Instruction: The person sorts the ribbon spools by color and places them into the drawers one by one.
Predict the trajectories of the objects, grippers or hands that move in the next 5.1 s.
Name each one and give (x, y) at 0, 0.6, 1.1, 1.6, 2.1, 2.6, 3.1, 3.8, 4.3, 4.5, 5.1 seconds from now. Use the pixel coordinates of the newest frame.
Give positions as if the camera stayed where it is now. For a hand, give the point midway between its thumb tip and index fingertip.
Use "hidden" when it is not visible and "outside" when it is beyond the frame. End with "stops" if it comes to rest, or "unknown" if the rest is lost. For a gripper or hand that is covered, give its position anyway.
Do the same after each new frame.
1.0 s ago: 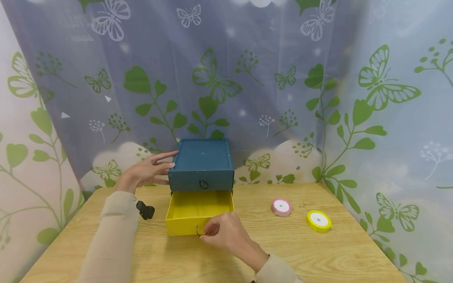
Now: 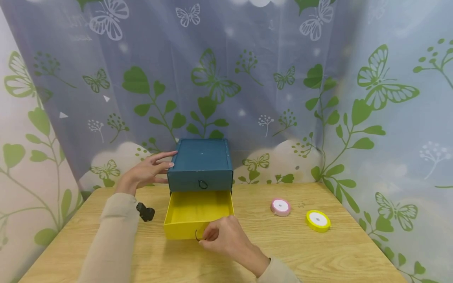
right hand: (202, 238) (204, 242) (204, 244) (203, 246) (202, 250) (202, 252) (205, 244) (248, 204) (265, 197) (266, 196) (271, 203)

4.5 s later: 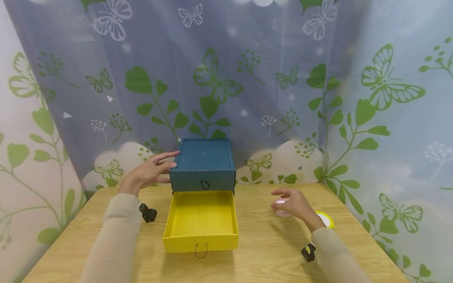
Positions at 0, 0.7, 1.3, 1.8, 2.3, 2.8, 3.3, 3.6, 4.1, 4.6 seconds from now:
pink ribbon spool: (282, 208) (282, 207) (280, 208) (273, 207) (267, 206) (264, 205) (253, 205) (244, 207) (229, 206) (223, 204)
right hand: (269, 197) (274, 204) (275, 208) (268, 205) (262, 205) (259, 205) (248, 206) (238, 208) (225, 207) (218, 206)

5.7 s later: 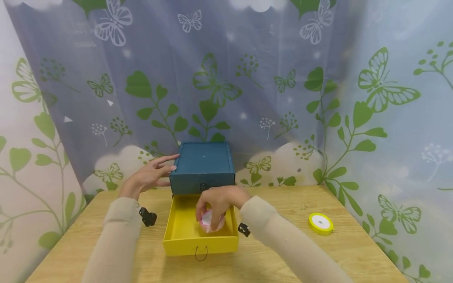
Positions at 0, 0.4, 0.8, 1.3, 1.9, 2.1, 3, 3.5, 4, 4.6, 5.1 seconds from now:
yellow drawer with black loop handle: (200, 227) (200, 227) (200, 227) (200, 227) (200, 227) (200, 227) (200, 227) (200, 226) (201, 223) (200, 220) (201, 218)
right hand: (206, 222) (207, 223) (205, 222) (209, 213) (209, 228) (207, 237) (204, 252) (210, 252) (208, 245) (208, 240) (207, 235)

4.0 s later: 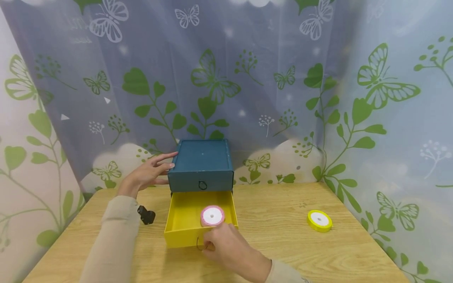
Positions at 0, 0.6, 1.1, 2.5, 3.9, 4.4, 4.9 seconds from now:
yellow drawer with black loop handle: (199, 222) (199, 219) (199, 217) (199, 208) (200, 201) stops
right hand: (206, 244) (206, 238) (206, 233) (204, 215) (203, 205) (203, 205) (208, 211)

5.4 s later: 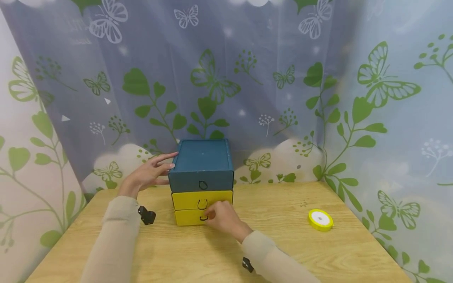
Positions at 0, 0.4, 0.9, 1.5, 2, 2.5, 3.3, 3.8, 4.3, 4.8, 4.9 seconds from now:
yellow drawer with black loop handle: (202, 218) (201, 217) (201, 219) (200, 223) (200, 227) (200, 232) (201, 237) stops
right hand: (206, 215) (205, 216) (206, 219) (206, 226) (204, 235) (202, 246) (202, 258) (213, 245) (257, 207) (296, 201) (301, 202)

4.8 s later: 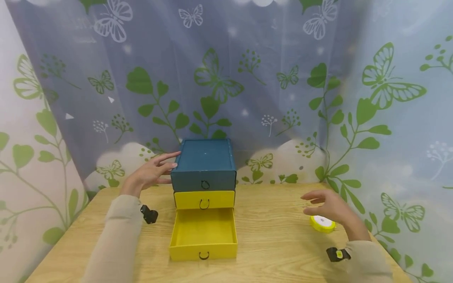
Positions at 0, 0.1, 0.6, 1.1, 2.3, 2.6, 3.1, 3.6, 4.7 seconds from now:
yellow ribbon spool: (323, 222) (323, 222) (323, 222) (321, 221) (308, 220) (300, 218) (286, 213) (265, 217) (236, 221)
right hand: (298, 202) (303, 203) (311, 209) (310, 216) (299, 218) (292, 216) (279, 213) (261, 218) (234, 223)

